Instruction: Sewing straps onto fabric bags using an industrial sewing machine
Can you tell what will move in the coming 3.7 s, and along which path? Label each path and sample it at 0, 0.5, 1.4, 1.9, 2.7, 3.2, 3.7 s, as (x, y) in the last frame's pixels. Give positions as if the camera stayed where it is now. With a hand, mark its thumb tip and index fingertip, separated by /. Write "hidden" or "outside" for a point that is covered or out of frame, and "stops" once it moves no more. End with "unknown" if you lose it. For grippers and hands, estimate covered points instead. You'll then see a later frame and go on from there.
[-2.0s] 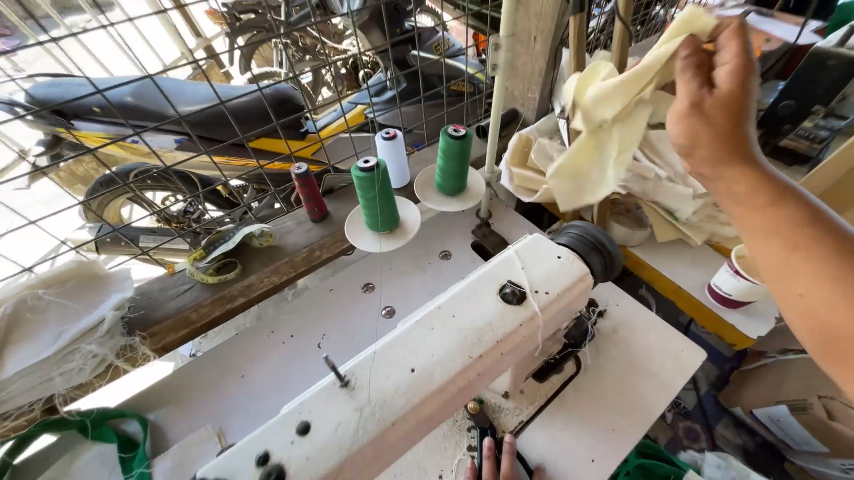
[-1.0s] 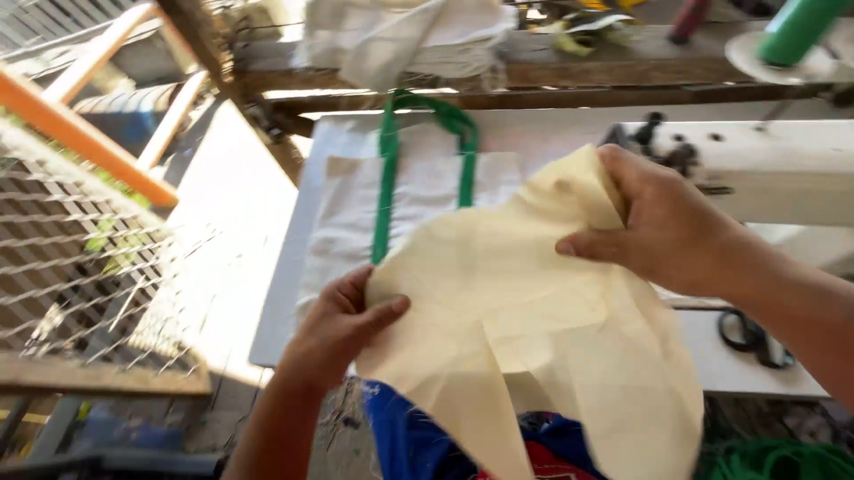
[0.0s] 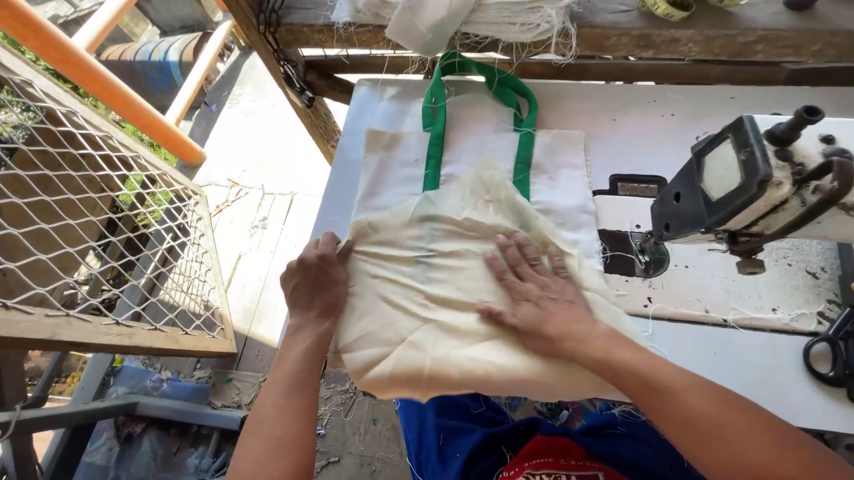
large creased cream fabric panel: (460, 293) (467, 301) (483, 284) (468, 281) (491, 241) stops
left hand: (347, 242)/(336, 251) (333, 246)/(326, 251) (452, 272)/(411, 244) (348, 206)/(337, 208) (481, 212)/(432, 176) (458, 199)/(413, 170) (482, 211)/(439, 172)
right hand: (474, 311)/(487, 256) (485, 239)/(507, 193) (498, 240)/(538, 207) (534, 167)/(541, 168) (513, 237)/(541, 197) (521, 235)/(560, 192) (521, 270)/(549, 214)

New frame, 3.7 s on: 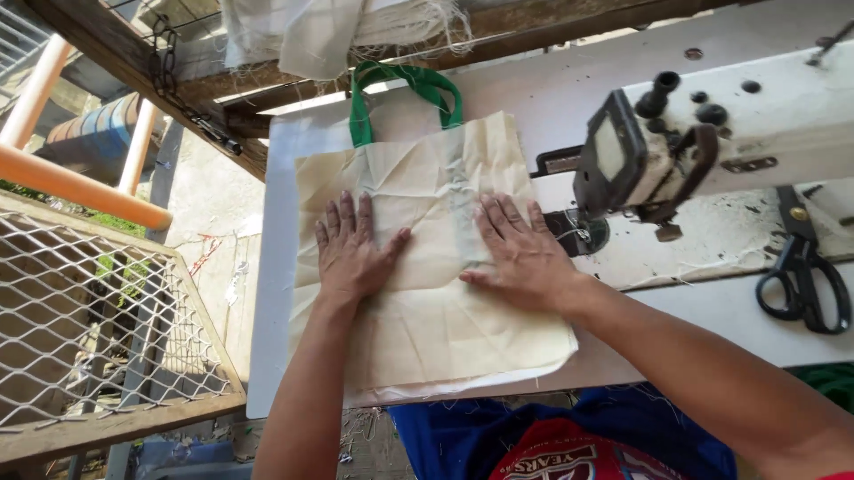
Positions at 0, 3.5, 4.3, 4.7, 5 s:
right hand: (461, 279)/(479, 214) outside outside unknown

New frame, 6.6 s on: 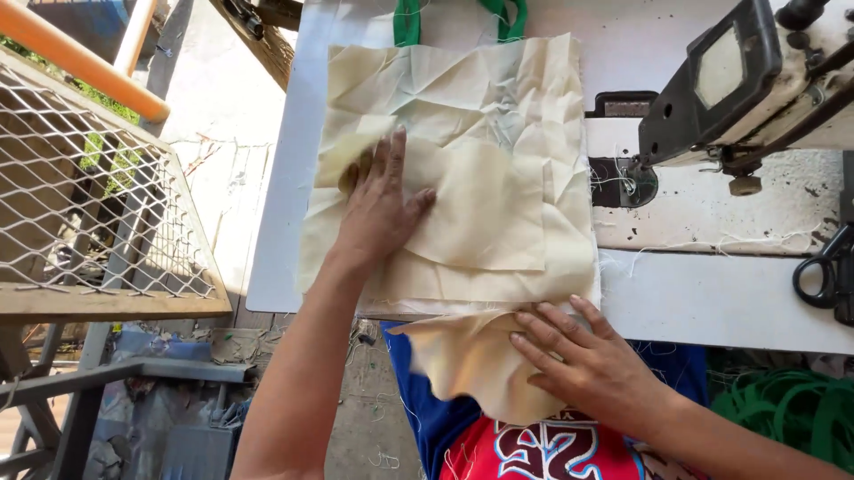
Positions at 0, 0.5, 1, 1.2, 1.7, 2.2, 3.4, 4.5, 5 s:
cream fabric strip: (454, 200) (438, 198) (438, 198) (438, 198) (438, 198) (422, 205) (426, 173) (544, 196) (546, 194)
cream fabric strip: (474, 360) (460, 344) (429, 383) (366, 303) (369, 269) (424, 192) (427, 176) (541, 199) (544, 196)
left hand: (430, 194)/(392, 129) (444, 332)/(431, 290) (434, 340)/(433, 343) (369, 235)/(364, 230) (287, 162)/(277, 153) (327, 113)/(309, 104) (299, 65)/(303, 62) (538, 61)/(543, 44) (545, 57)/(545, 52)
right hand: (527, 386)/(514, 347) (528, 348)/(528, 348) (510, 379)/(500, 332) (504, 353)/(491, 316) (456, 310)/(445, 290) (513, 204)/(515, 186) (551, 237)/(535, 226) (578, 290)/(567, 271) (593, 293)/(591, 284)

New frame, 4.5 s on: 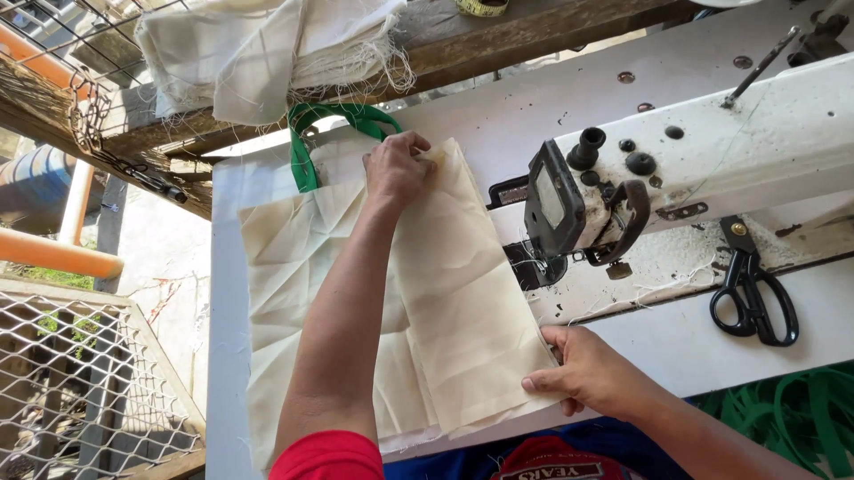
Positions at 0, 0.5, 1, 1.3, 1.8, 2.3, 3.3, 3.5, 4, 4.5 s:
cream fabric strip: (467, 293) (468, 290) (468, 295) (475, 305) (619, 353) (656, 339) (676, 273) (686, 283) stops
cream fabric strip: (467, 293) (468, 289) (468, 295) (474, 305) (615, 353) (652, 338) (675, 273) (686, 283) stops
black tailor's scissors: (750, 283) (750, 283) (750, 283) (750, 283) (750, 283) (743, 267) (729, 233) (762, 287) stops
left hand: (430, 164)/(430, 147) (435, 158)/(433, 155) (438, 168)/(433, 155) (429, 176)/(426, 162) (505, 401)/(477, 354) (635, 458)/(654, 414) (788, 368)/(774, 360) outside outside outside
right hand: (522, 384)/(510, 361) (538, 380)/(536, 369) (539, 385)/(535, 362) (563, 403)/(537, 376) (756, 248)/(745, 234) (700, 234)/(704, 205) (752, 257)/(749, 234) outside outside outside

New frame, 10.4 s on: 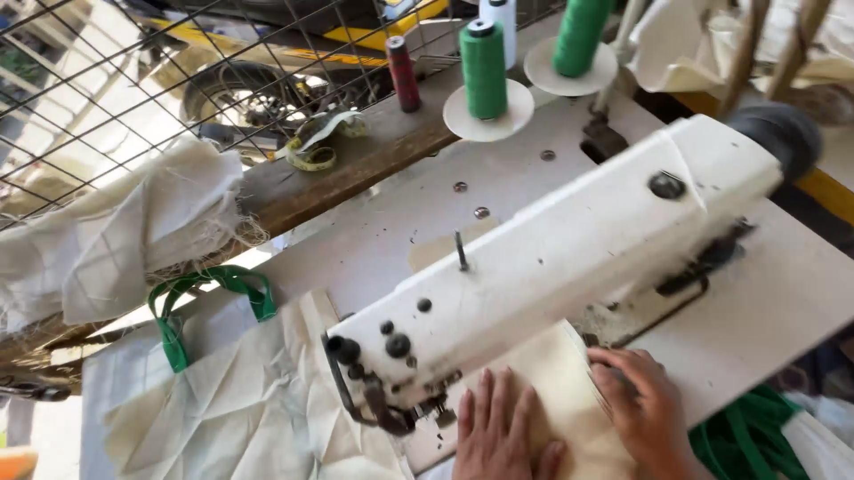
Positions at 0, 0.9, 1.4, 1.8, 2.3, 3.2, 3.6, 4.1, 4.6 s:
folded cream fabric piece: (547, 387) (538, 376) (536, 409) (547, 409) (556, 400) (472, 276) stops
yellow measuring tape: (320, 141) (320, 141) (320, 141) (320, 141) (320, 141) (325, 127) (315, 244) (300, 418) outside
left hand: (563, 444)/(528, 387) (554, 462)/(492, 387) (571, 455)/(505, 388) (566, 448)/(503, 377) (568, 442)/(510, 364) (333, 145)/(327, 123) (304, 254)/(296, 238) (263, 433)/(268, 375) outside
right hand: (600, 371)/(592, 355) (634, 358)/(628, 333) outside (810, 370)/(786, 354) (765, 378)/(734, 354) unknown

